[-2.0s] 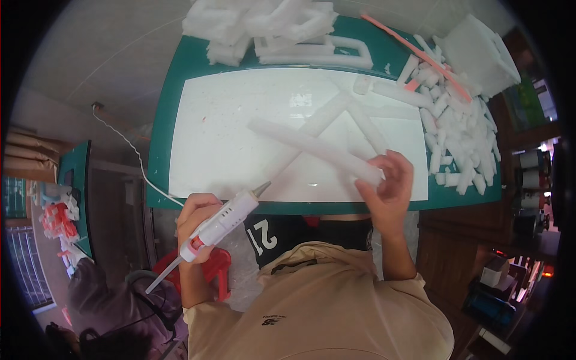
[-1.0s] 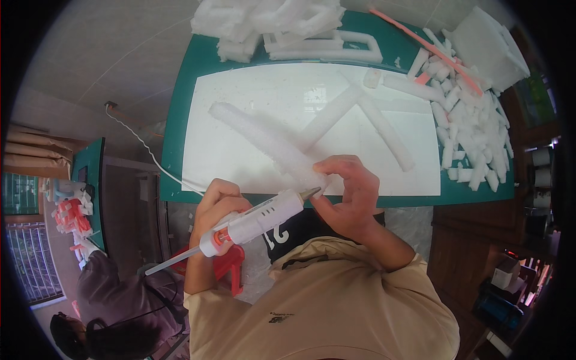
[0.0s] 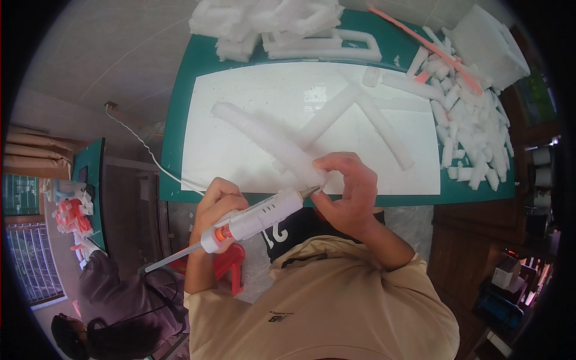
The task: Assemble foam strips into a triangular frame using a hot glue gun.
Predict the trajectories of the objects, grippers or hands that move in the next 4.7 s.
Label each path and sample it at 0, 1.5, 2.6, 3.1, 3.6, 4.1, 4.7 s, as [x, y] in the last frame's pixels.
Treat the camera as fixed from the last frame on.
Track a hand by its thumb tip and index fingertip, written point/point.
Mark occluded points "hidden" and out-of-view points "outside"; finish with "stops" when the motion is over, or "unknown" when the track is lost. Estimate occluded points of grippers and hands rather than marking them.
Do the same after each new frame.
white hot glue gun: [256, 219] [255, 215] [256, 211] [257, 212] [251, 212] [176, 148] [177, 132]
long white foam strip: [270, 142] [274, 141] [277, 141] [278, 142] [284, 140] [403, 178] [460, 277]
left hand: [246, 231]/[245, 208] [247, 227]/[250, 200] [252, 222]/[248, 201] [253, 226]/[249, 203] [251, 228]/[244, 202] [187, 162]/[180, 151] [186, 152]/[172, 134]
right hand: [315, 189]/[317, 165] [316, 186]/[319, 162] [317, 184]/[321, 162] [318, 184]/[322, 162] [318, 183]/[332, 158] [407, 205]/[432, 178] [458, 311]/[467, 306]

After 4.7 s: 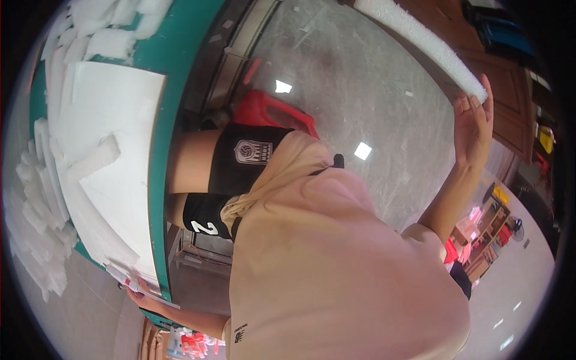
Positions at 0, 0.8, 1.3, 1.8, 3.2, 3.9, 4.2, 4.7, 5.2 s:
white hot glue gun: [124, 279] [125, 265] stops
long white foam strip: [425, 43] outside outside [128, 203] [127, 211] [126, 214] stops
left hand: [136, 278]/[126, 281] [146, 290]/[134, 290] [195, 249]/[188, 240] [155, 259]/[131, 269] [148, 239]/[127, 241] [149, 235]/[117, 244] [147, 235]/[115, 243] stops

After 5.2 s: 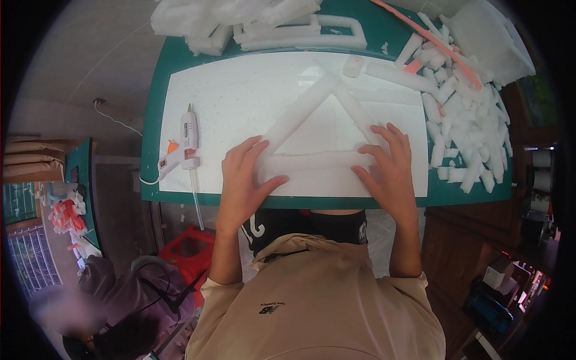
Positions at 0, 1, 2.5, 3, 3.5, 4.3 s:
right hand: [362, 168]/[366, 153] [364, 169]/[388, 118] [364, 168]/[388, 124] stops

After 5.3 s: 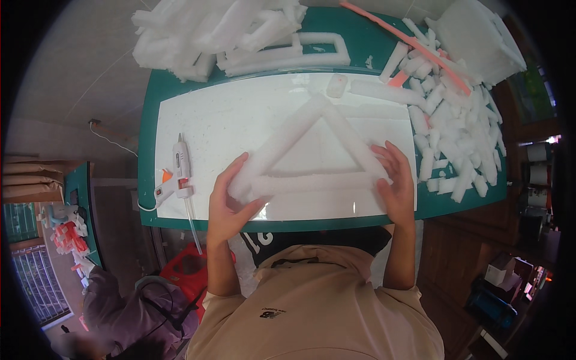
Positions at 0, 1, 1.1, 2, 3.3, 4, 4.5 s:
long white foam strip: [313, 183] [315, 195] [316, 193] [317, 194] [314, 187] stops
V-shaped white foam piece: [320, 103] [321, 115] [321, 111] [323, 114] [319, 106] stops
left hand: [261, 200]/[241, 161] [232, 189]/[227, 176] [233, 187]/[227, 176] [233, 190]/[227, 178] [277, 206]/[259, 173] [281, 204]/[261, 173] [274, 203]/[254, 175]
right hand: [374, 180]/[386, 143] [394, 169]/[389, 146] [396, 168]/[389, 146] [399, 176]/[390, 147] [360, 190]/[374, 149] [363, 186]/[378, 143] [358, 187]/[375, 148]

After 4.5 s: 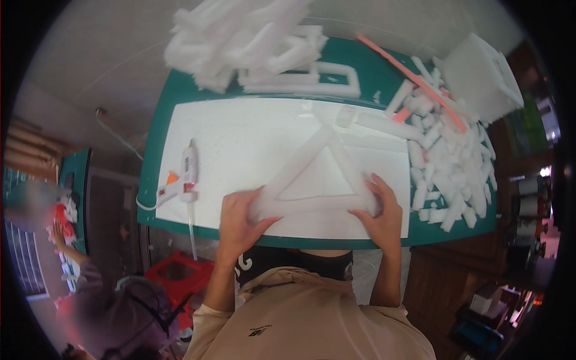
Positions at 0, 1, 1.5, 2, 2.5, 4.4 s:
long white foam strip: [315, 205] [336, 191] [329, 179] [311, 188] [300, 195] [267, 166]
V-shaped white foam piece: [328, 134] [337, 127] [321, 119] [314, 126] [310, 126] [255, 38]
left hand: [275, 219]/[260, 190] [282, 218]/[266, 192] [278, 211]/[262, 188] [270, 214]/[249, 187] [263, 214]/[241, 191] [193, 204]/[136, 176]
right hand: [355, 212]/[374, 177] [364, 203]/[379, 172] [353, 188]/[364, 159] [348, 194]/[359, 168] [343, 198]/[352, 171] [360, 212]/[384, 178]

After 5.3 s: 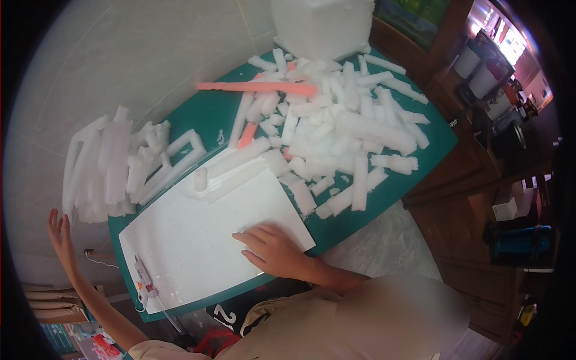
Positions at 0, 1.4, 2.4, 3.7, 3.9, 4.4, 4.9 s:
flat white foam strip: hidden [366, 60] [228, 266] [221, 268] [220, 268] [215, 267] [221, 271]
thick white foam strip: [376, 131] [376, 131] [376, 131] [377, 131] [399, 116] [412, 126] [414, 138]
left hand: [61, 218]/[53, 209] [201, 278]/[198, 272] [238, 279]/[224, 259] [234, 278]/[219, 259] [234, 277]/[217, 258] [209, 277]/[216, 258] [217, 278]/[222, 265]
right hand: [247, 253]/[238, 236] [378, 106]/[383, 85] [405, 200]/[414, 182] [373, 126]/[377, 105] [392, 112]/[393, 101] [417, 108]/[430, 94] [405, 139]/[412, 121]

